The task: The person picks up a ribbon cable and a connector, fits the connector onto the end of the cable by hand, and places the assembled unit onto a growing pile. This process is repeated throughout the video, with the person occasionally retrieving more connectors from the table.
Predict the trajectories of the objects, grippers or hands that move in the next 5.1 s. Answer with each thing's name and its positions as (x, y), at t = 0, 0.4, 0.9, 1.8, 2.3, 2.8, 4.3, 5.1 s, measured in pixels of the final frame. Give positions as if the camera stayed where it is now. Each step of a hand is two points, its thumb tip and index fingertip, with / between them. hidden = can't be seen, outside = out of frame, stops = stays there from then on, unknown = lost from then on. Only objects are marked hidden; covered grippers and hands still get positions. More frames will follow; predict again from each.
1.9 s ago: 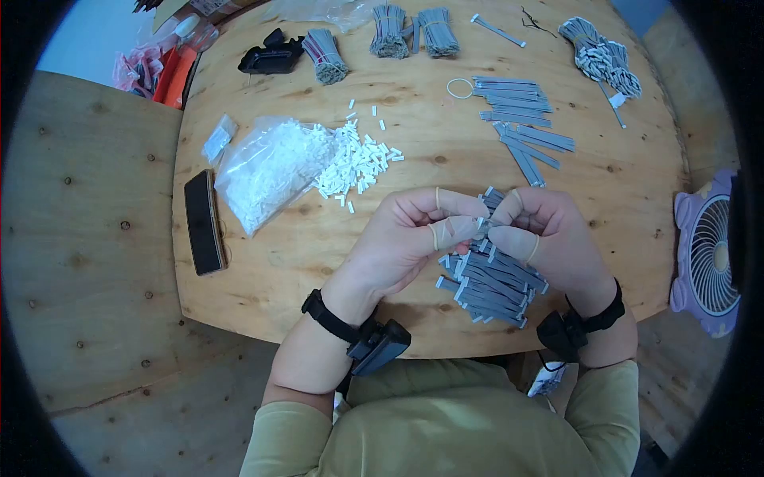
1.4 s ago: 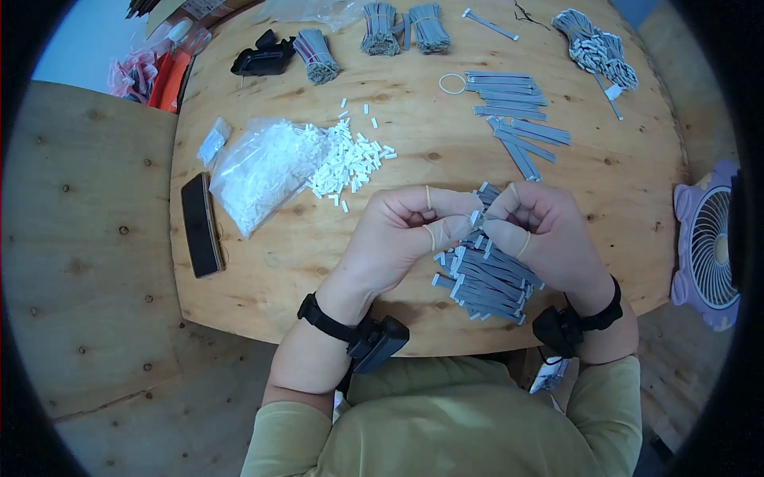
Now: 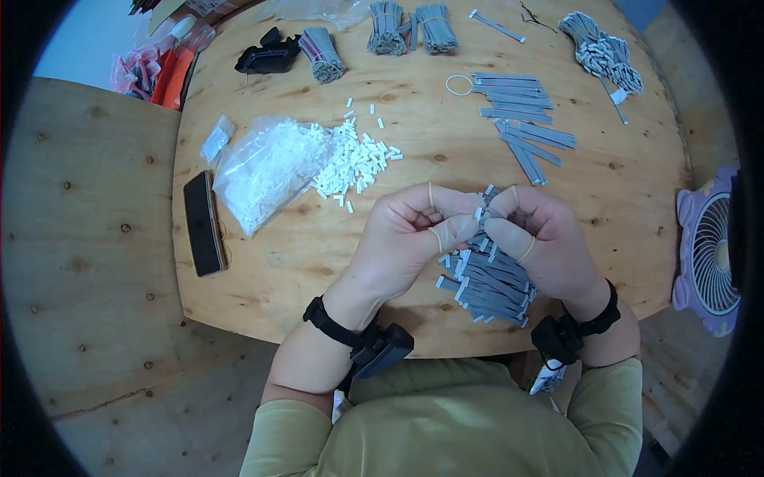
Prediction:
gray ribbon cable: (482, 227) (483, 232) (484, 235) (485, 237) (485, 238) (486, 240) (493, 227) (545, 228)
left hand: (468, 225)/(476, 205) (470, 229)/(479, 208) (474, 236)/(478, 210) (476, 236)/(482, 212) (469, 228)/(483, 212) (474, 231)/(486, 214) (470, 218)/(473, 215) (389, 173)/(385, 167)
right hand: (494, 227)/(490, 230) (492, 234)/(488, 234) (496, 235)/(493, 232) (496, 222)/(498, 227) (502, 230)/(506, 232) (502, 233)/(510, 234) (502, 234)/(502, 233) (549, 183)/(551, 183)

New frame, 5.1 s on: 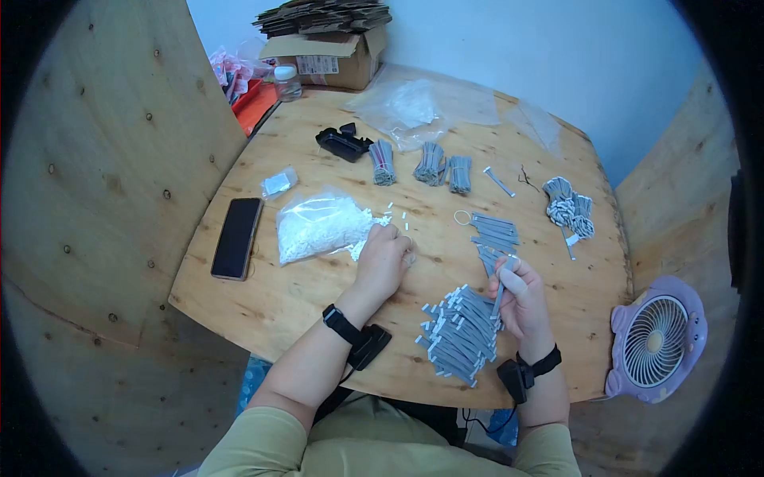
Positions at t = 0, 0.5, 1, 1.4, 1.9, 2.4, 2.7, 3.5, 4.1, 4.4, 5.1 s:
gray ribbon cable: (499, 296) (488, 275) (468, 297) stops
left hand: (410, 255)/(410, 251) (419, 247)/(418, 246) (451, 281)/(456, 287) (455, 288)/(460, 294) (455, 289)/(460, 295) (456, 290)/(459, 295) (455, 287)/(459, 293) (450, 280)/(459, 283) (453, 288)/(460, 286) stops
right hand: (504, 271)/(506, 272) (487, 282)/(486, 280) (469, 299)/(469, 298) (466, 303)/(467, 302) (466, 301)/(468, 302) (467, 301)/(467, 302) (467, 301)/(468, 300) (473, 290)/(474, 294) (470, 297)/(472, 299) stops

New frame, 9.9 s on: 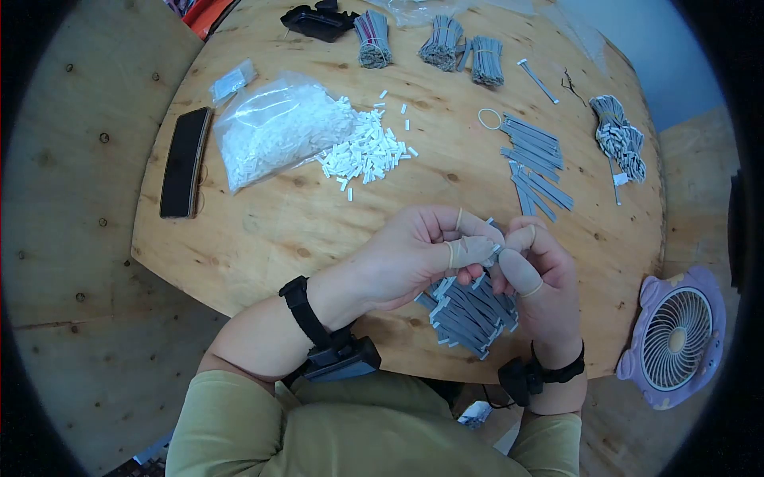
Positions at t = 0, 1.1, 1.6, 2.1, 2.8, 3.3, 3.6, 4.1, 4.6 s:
gray ribbon cable: (492, 262) (492, 265) (522, 277) (523, 253) hidden hidden hidden hidden hidden
gray ribbon cable: (542, 205) (542, 205) (542, 205) (545, 203) (548, 207) (542, 210) (533, 217) (521, 240) (504, 254)
small white connector: (495, 250) (495, 254) (550, 305) hidden hidden hidden hidden hidden hidden
left hand: (485, 244)/(497, 241) (483, 264)/(495, 251) (483, 260)/(488, 244) (470, 244)/(470, 236) (417, 158)/(412, 149) (427, 151)/(419, 143) (414, 162)/(415, 152) (471, 227)/(478, 213) (488, 244)/(491, 242)
right hand: (506, 260)/(509, 263) (498, 262)/(503, 266) (529, 269)/(524, 260) (543, 202)/(546, 197) (554, 206)/(553, 212) (549, 221)/(548, 200) (538, 225)/(531, 206) (524, 244)/(520, 236) (508, 264)/(506, 258)

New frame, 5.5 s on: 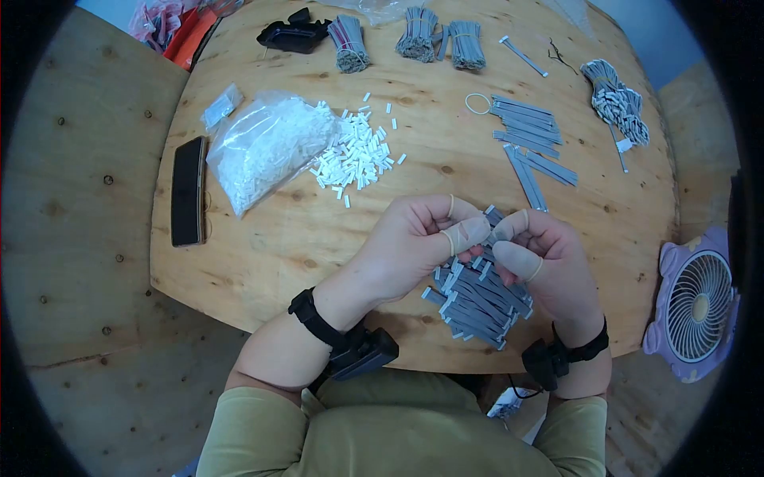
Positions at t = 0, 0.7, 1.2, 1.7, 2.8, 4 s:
left hand: (480, 229)/(486, 230) (477, 238)/(490, 233) stops

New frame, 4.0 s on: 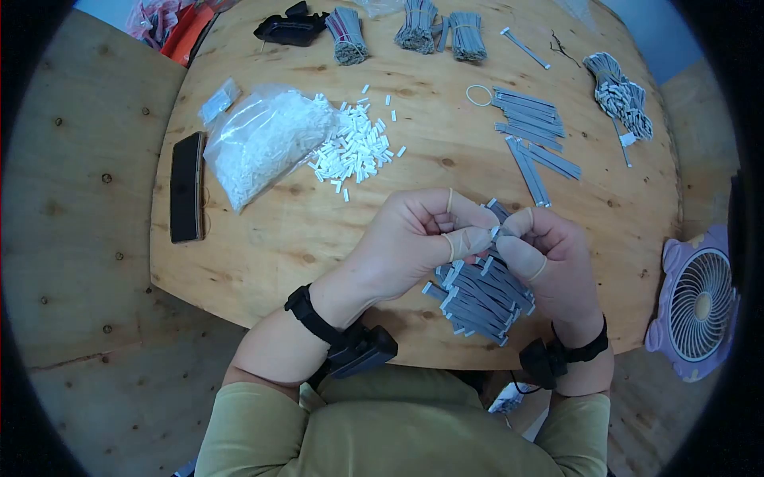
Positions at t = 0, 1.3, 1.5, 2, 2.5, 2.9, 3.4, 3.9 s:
gray ribbon cable: (497, 242) (499, 244) (500, 246) (501, 246) (501, 246) (498, 248) (505, 228) (565, 198)
small white connector: (494, 231) (497, 232) (499, 234) (500, 234) (500, 235) (498, 237) (490, 206) hidden
left hand: (481, 238)/(491, 225) (483, 236)/(496, 225) (485, 237)/(497, 226) (488, 239)/(498, 227) (491, 242)/(501, 225) (488, 243)/(498, 226) (484, 223)/(483, 212) (456, 193)/(447, 180)
right hand: (507, 247)/(504, 244) (515, 246)/(518, 249) (515, 248)/(518, 247) (516, 244)/(517, 247) (512, 244)/(516, 247) (509, 244)/(512, 244) (524, 240)/(525, 224) (561, 193)/(565, 186)

